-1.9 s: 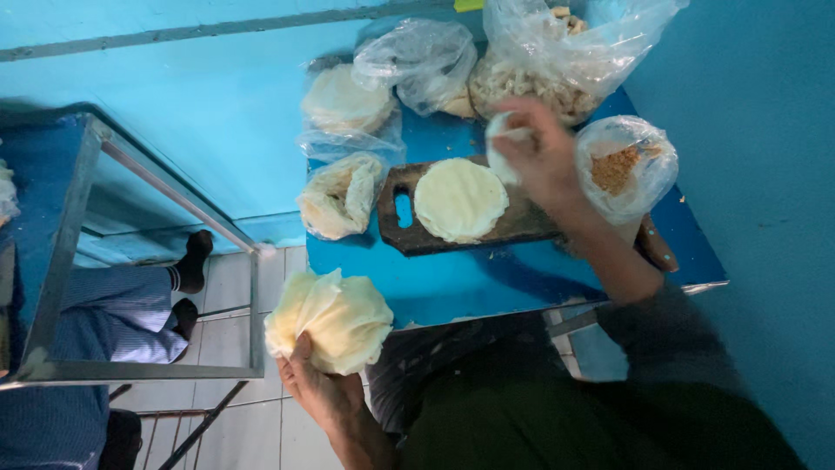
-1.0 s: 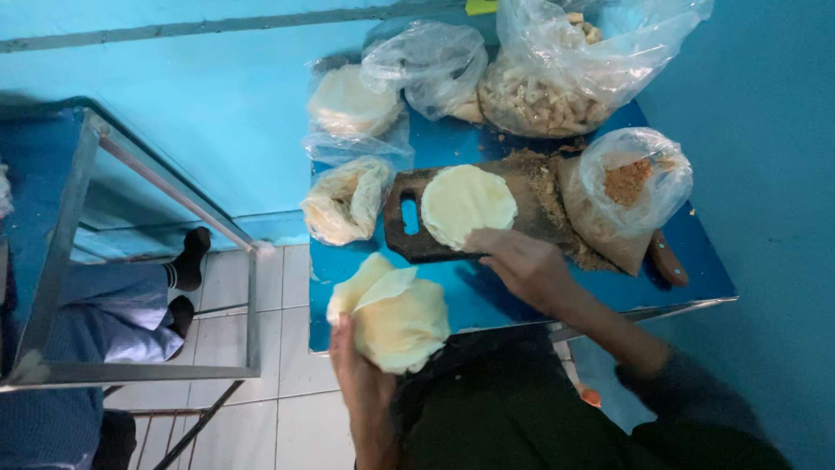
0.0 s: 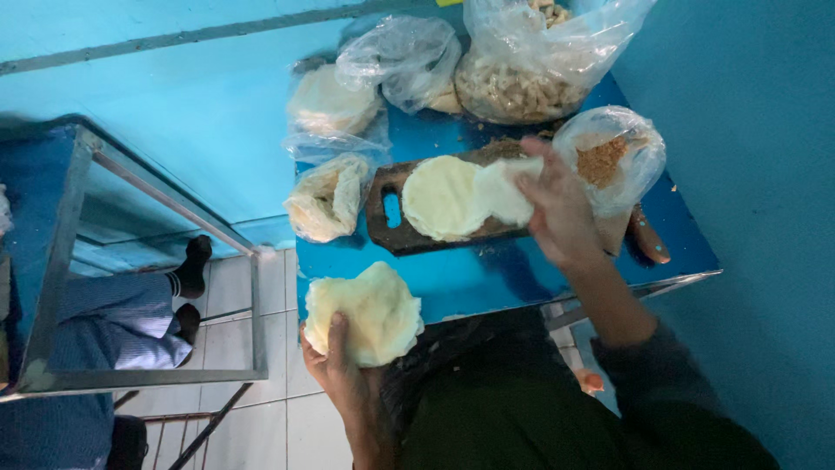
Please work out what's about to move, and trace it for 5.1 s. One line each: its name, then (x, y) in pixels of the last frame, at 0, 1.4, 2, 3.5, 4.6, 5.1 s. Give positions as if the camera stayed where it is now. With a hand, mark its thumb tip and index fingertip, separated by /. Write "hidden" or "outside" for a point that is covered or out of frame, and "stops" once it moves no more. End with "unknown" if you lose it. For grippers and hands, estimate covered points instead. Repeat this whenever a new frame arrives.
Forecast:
bunch of pale round wrappers: (365, 316) (353, 333) (352, 329) (370, 330) (407, 241) (413, 235)
thin round wrapper: (505, 189) (438, 205) (448, 196) stops
left hand: (340, 316)/(327, 305) (330, 331)/(319, 322) (328, 328)/(318, 318) (345, 325)/(336, 312) (369, 242)/(381, 227) (421, 239)/(402, 233)
right hand: (519, 179)/(521, 146) (426, 195)/(426, 190) (472, 162)/(470, 151) (477, 200)/(470, 190) (444, 226)/(441, 198) (450, 221)/(436, 218)

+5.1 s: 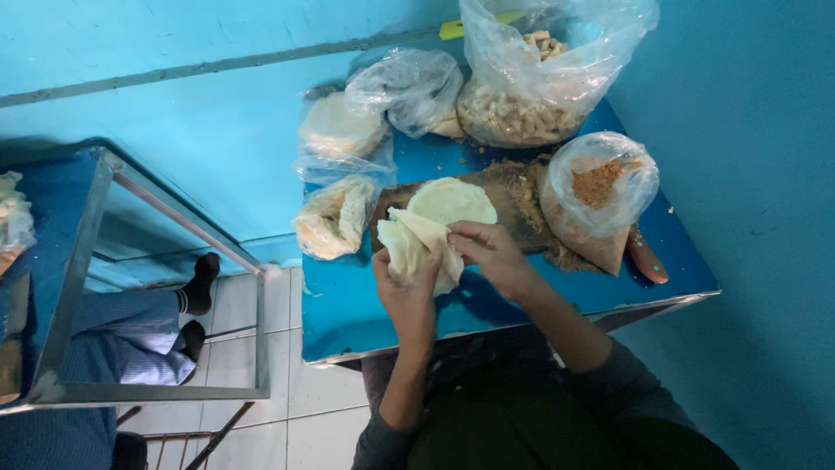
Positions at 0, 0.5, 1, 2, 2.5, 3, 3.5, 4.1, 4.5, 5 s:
bunch of pale round wrappers: (415, 252) (420, 268) (426, 267) (437, 290) (439, 281) (438, 293) (422, 286) (439, 291) (419, 299) (347, 318)
thin round wrapper: hidden hidden hidden hidden hidden (454, 291) (458, 299) (463, 298) (453, 299) (446, 275)
left hand: (423, 256)/(405, 250) (426, 261)/(410, 256) (428, 266)/(414, 259) (411, 292)/(421, 271) (441, 306)/(428, 273) (435, 304)/(418, 276) (432, 295)/(416, 286) (443, 312)/(431, 302) (421, 300)/(372, 274) (308, 331)/(280, 321)
right hand: (452, 239)/(438, 236) (448, 264)/(435, 260) (458, 289)/(452, 278) (458, 300)/(459, 277) (455, 308)/(460, 285) (474, 268)/(463, 266) (487, 270)/(474, 261) (471, 282)/(471, 266) (468, 281)/(463, 271) (494, 240)/(471, 235)

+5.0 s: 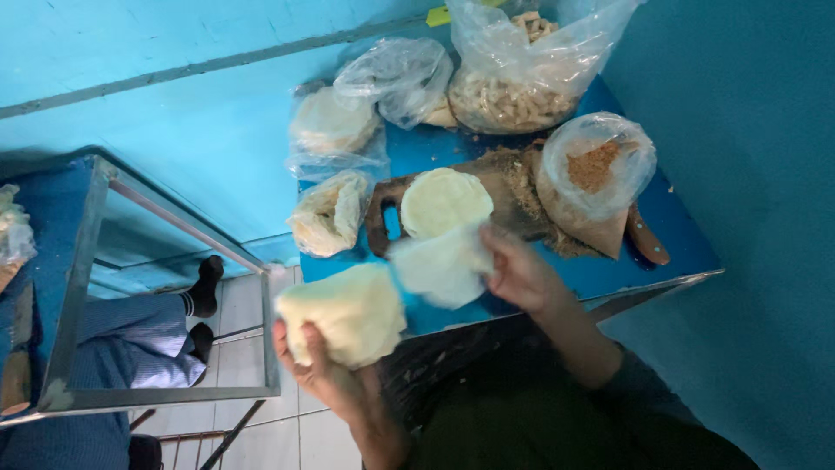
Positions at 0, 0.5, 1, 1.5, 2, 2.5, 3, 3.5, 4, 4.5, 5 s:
bunch of pale round wrappers: (344, 315) (327, 333) (340, 325) (341, 330) (345, 328) (346, 331) (370, 326) (373, 327) (294, 359) (260, 347) (409, 286)
thin round wrapper: (444, 266) (440, 199) (445, 206) stops
left hand: (304, 329)/(276, 321) (290, 341)/(263, 336) (305, 330)/(279, 322) (310, 333)/(282, 325) (313, 330)/(288, 321) (314, 332)/(291, 322) (339, 323)/(317, 311) (337, 324)/(317, 310) (267, 373)/(244, 361) (243, 358)/(214, 353) (417, 303)/(366, 268)
right hand: (490, 228)/(468, 224) (458, 217)/(443, 206) (457, 242)/(442, 230) (475, 200)/(483, 188) (469, 215)/(465, 198) (433, 226)/(435, 221) (438, 226)/(436, 222) (434, 234)/(435, 222) (438, 202)/(443, 195) (436, 268)/(435, 248) (449, 286)/(446, 278)

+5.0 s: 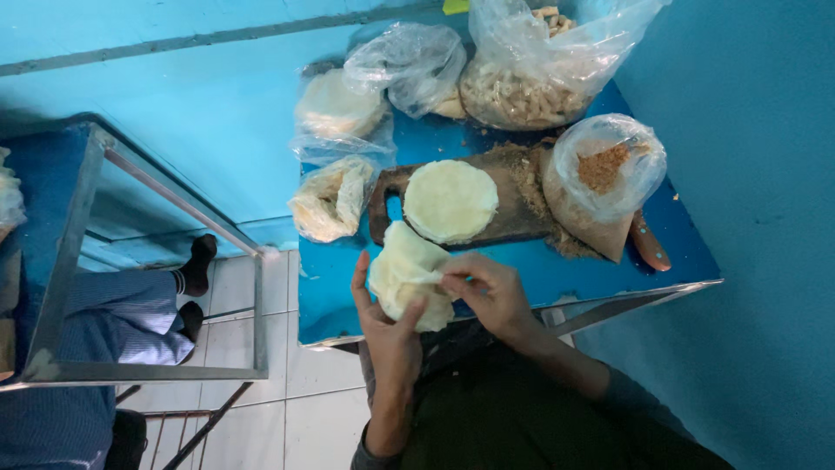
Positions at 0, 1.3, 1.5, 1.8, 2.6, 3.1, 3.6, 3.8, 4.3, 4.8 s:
bunch of pale round wrappers: (408, 277) (299, 328) (303, 327) (301, 326) (306, 328) (311, 327) stops
thin round wrapper: (420, 272) (442, 196) (438, 186) (446, 181) (443, 201) stops
left hand: (415, 293)/(365, 256) (286, 338)/(243, 316) (292, 336)/(250, 314) (290, 336)/(248, 315) (292, 338)/(254, 317) (301, 336)/(262, 314) (302, 342)/(260, 318) stops
right hand: (448, 279)/(446, 271) (458, 224)/(445, 211) (447, 200)/(452, 192) (441, 139)/(441, 144) (442, 236)/(428, 209) (474, 192)/(473, 184) (465, 188)/(474, 178) stops

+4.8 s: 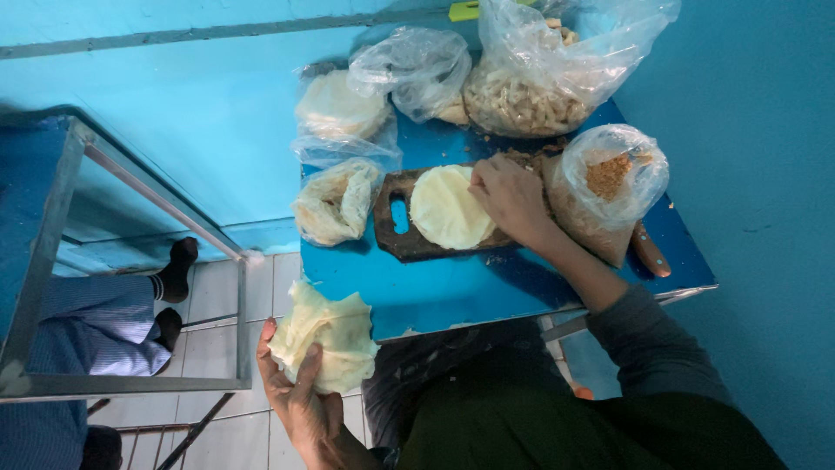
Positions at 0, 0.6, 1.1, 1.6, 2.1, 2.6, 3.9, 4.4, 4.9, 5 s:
bunch of pale round wrappers: (324, 338) (337, 332) (423, 285) (447, 302) (365, 323) (361, 326) (412, 302) stops
thin creased wrapper: hidden hidden (437, 281) (474, 266) (500, 264) (451, 206) (467, 201) stops
left hand: (317, 349)/(272, 323) (327, 341)/(284, 313) (428, 298)/(375, 262) (444, 309)/(400, 264) (355, 338)/(309, 310) (354, 338)/(310, 309) (402, 243)/(398, 227) (425, 198)/(424, 191) (430, 194)/(424, 188) (429, 191)/(425, 186)
right hand: (470, 188)/(480, 183) (480, 198)/(482, 193) (450, 286)/(449, 278) (488, 250)/(469, 241) (512, 235)/(483, 224) (468, 214)/(452, 203) (521, 222)/(511, 209) (498, 224)/(490, 214) stops

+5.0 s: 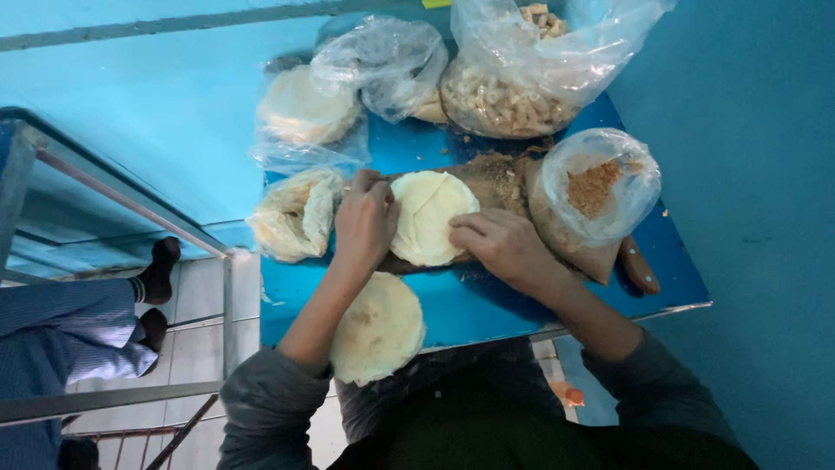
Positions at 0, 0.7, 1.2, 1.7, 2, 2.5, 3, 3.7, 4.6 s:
thin creased wrapper: (431, 217) (431, 217) (429, 219) (428, 221) (457, 212) (423, 303) (451, 299) stops
left hand: (395, 205)/(389, 199) (395, 211)/(389, 205) (384, 207)/(378, 203) (386, 202)/(379, 194) (390, 205)/(385, 198) (389, 201)/(392, 184) (403, 209)/(412, 190) (399, 208)/(394, 188) (402, 207)/(408, 196)
right hand: (465, 249)/(457, 236) (470, 248)/(461, 233) (479, 237)/(470, 227) (478, 229)/(470, 219) (497, 196)/(493, 194) (427, 317)/(413, 296) (422, 216)/(410, 188) (449, 183)/(443, 164) (440, 180)/(444, 167)

